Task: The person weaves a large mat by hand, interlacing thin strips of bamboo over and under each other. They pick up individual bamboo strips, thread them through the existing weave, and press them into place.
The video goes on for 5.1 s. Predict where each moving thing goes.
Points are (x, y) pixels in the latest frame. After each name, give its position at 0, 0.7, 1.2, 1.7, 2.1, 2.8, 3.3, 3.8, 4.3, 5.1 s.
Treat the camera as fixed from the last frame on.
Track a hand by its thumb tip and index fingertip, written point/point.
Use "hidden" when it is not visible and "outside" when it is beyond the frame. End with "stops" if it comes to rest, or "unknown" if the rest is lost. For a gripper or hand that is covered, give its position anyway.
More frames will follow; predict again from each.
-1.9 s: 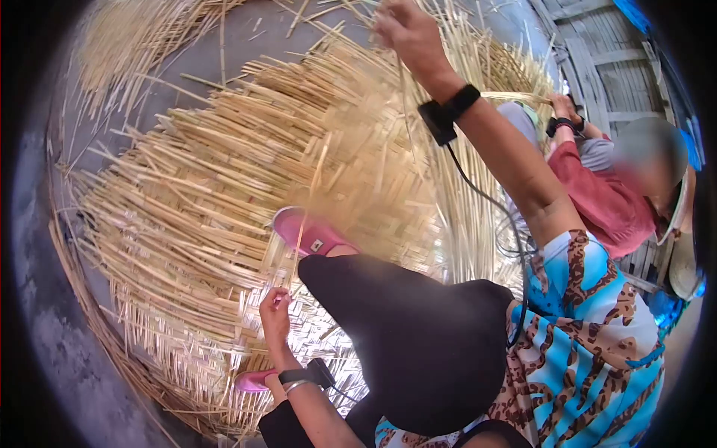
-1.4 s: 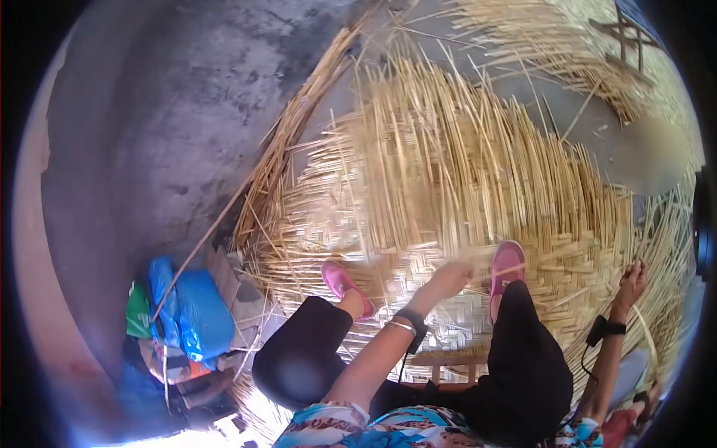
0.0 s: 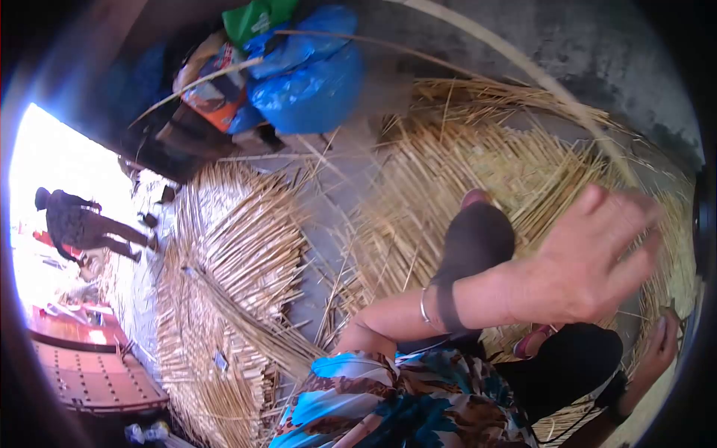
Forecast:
long pale bamboo strip: hidden hidden (339, 282) (323, 193) (334, 283) (254, 59) (666, 310) (681, 316) (635, 341) (598, 311)
short pale bamboo strip: hidden hidden hidden hidden hidden (323, 179) (663, 287) (645, 337) (649, 338) (622, 328)
left hand: (624, 274)/(647, 239) (305, 307)/(305, 310) (323, 320)/(322, 319) (318, 262)/(317, 264) (333, 303)/(327, 302) (315, 173)/(318, 169) (644, 301)/(648, 298) (645, 344)/(644, 343) (612, 335)/(620, 299) (427, 239)/(423, 243)
right hand: (663, 324)/(665, 311) (650, 347)/(656, 345) (638, 366)/(644, 366) (619, 393)/(625, 394) (611, 404)/(619, 403) (580, 425)/(587, 419) (547, 414)/(550, 417) (622, 364)/(611, 353) (657, 336)/(647, 331) unknown

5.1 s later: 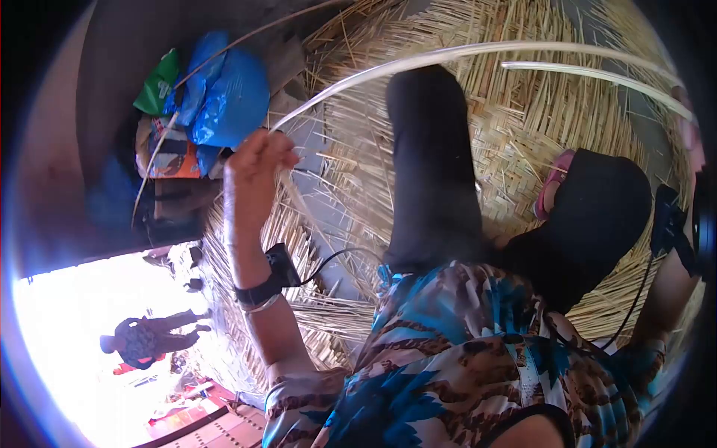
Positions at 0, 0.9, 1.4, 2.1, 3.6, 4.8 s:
long pale bamboo strip: (470, 50) hidden hidden (673, 258) (591, 135) (621, 134)

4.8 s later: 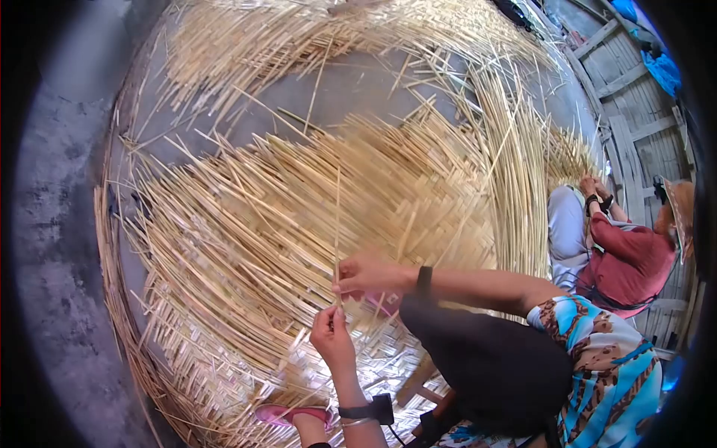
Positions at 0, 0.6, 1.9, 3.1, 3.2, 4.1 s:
long pale bamboo strip: (338, 224) (331, 234) (337, 234) (341, 260) (317, 268) (315, 264)
left hand: (338, 313)/(339, 312) (338, 313)/(348, 317) (342, 312)/(345, 315) (323, 330)/(324, 333) (310, 334)/(313, 336) (303, 342)/(295, 337)
right hand: (333, 283)/(342, 290) (338, 294)/(349, 298) (337, 274)/(344, 276) (338, 244)/(345, 249) (331, 266)/(344, 264) (282, 297)/(285, 289)

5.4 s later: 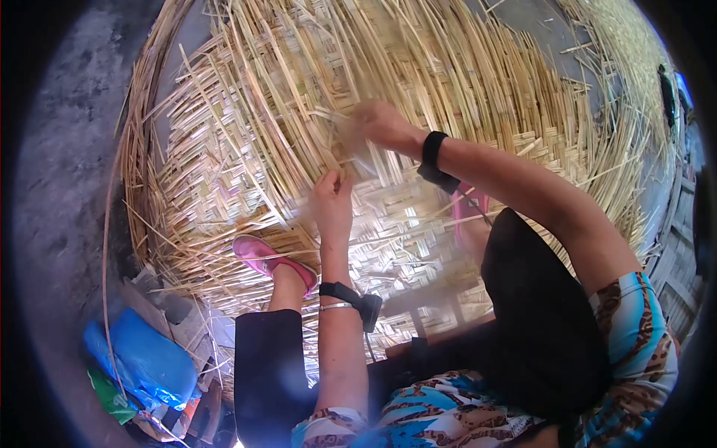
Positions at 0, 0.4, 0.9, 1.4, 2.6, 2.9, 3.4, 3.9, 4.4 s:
long pale bamboo strip: (409, 137) (399, 129) (385, 129) (392, 135) (383, 140) (385, 136) (398, 144) (390, 147) (475, 158)
left hand: (352, 179)/(339, 186) (354, 179)/(343, 185) (355, 175)/(345, 185) (356, 172)/(348, 183) (358, 172)/(353, 179) (358, 175)/(351, 179) (360, 175)/(352, 170) (373, 168)/(372, 166) (362, 163)/(361, 170)
right hand: (354, 127)/(354, 127) (356, 122)/(359, 124) (350, 120)/(354, 127) (353, 126)/(359, 133) (344, 130)/(351, 138) (352, 133)/(357, 141) (375, 140)/(375, 136) (362, 143)/(361, 138) (413, 191)/(413, 187)

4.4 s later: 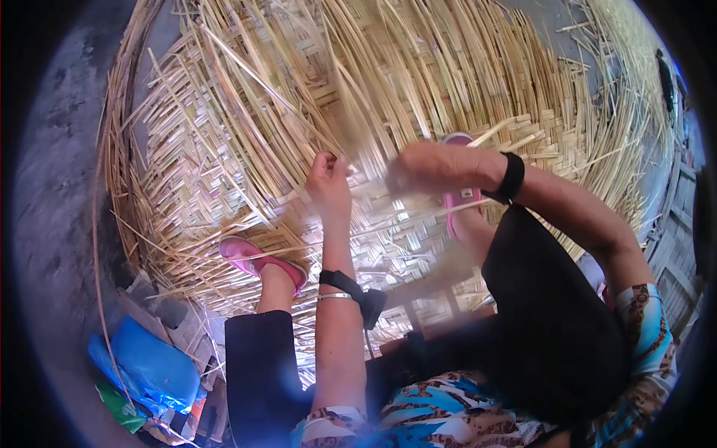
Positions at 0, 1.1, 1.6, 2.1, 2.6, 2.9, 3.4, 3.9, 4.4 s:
flat yellowish bamboo strip: hidden (325, 94) (316, 83) (378, 95) (485, 103) (482, 119) (487, 124) (501, 104) (521, 126)
left hand: (342, 157)/(342, 164) (346, 149)/(343, 149) (345, 147)/(345, 145) (367, 145)/(379, 148) (442, 179)/(440, 187) (444, 175)/(447, 184) (446, 173)/(454, 183) (422, 177)/(415, 186) (402, 188)/(398, 197)
right hand: (396, 187)/(397, 182) (326, 107)/(336, 108) (290, 32)/(298, 37) outside (468, 151)/(468, 166) (467, 147)/(463, 157) (472, 149)/(469, 153) (475, 130)/(468, 128) (520, 117)/(513, 124)

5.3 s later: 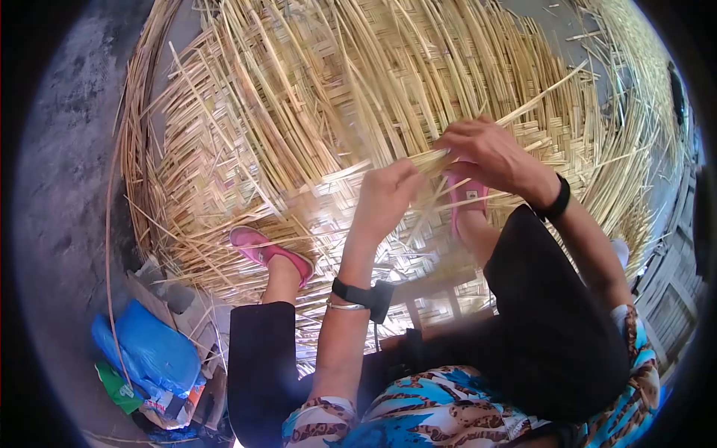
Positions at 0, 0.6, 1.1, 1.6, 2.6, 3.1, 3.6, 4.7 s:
flat yellowish bamboo strip: (493, 125) (433, 118) (407, 125) (387, 138) (396, 157) (406, 124) (456, 110) (459, 136)
left hand: (419, 178)/(416, 186) (353, 178)/(349, 165) (352, 177)/(347, 172) (343, 179)/(340, 173) (350, 166)/(346, 155) (373, 152)/(368, 142) (338, 157)/(333, 140) (345, 175)/(345, 168)
right hand: (453, 150)/(456, 139) (371, 103)/(381, 106) (351, 106)/(358, 113) (328, 119)/(334, 129) (351, 162)/(348, 153) (376, 121)/(370, 119) (367, 146)/(368, 142) (431, 140)/(437, 139)

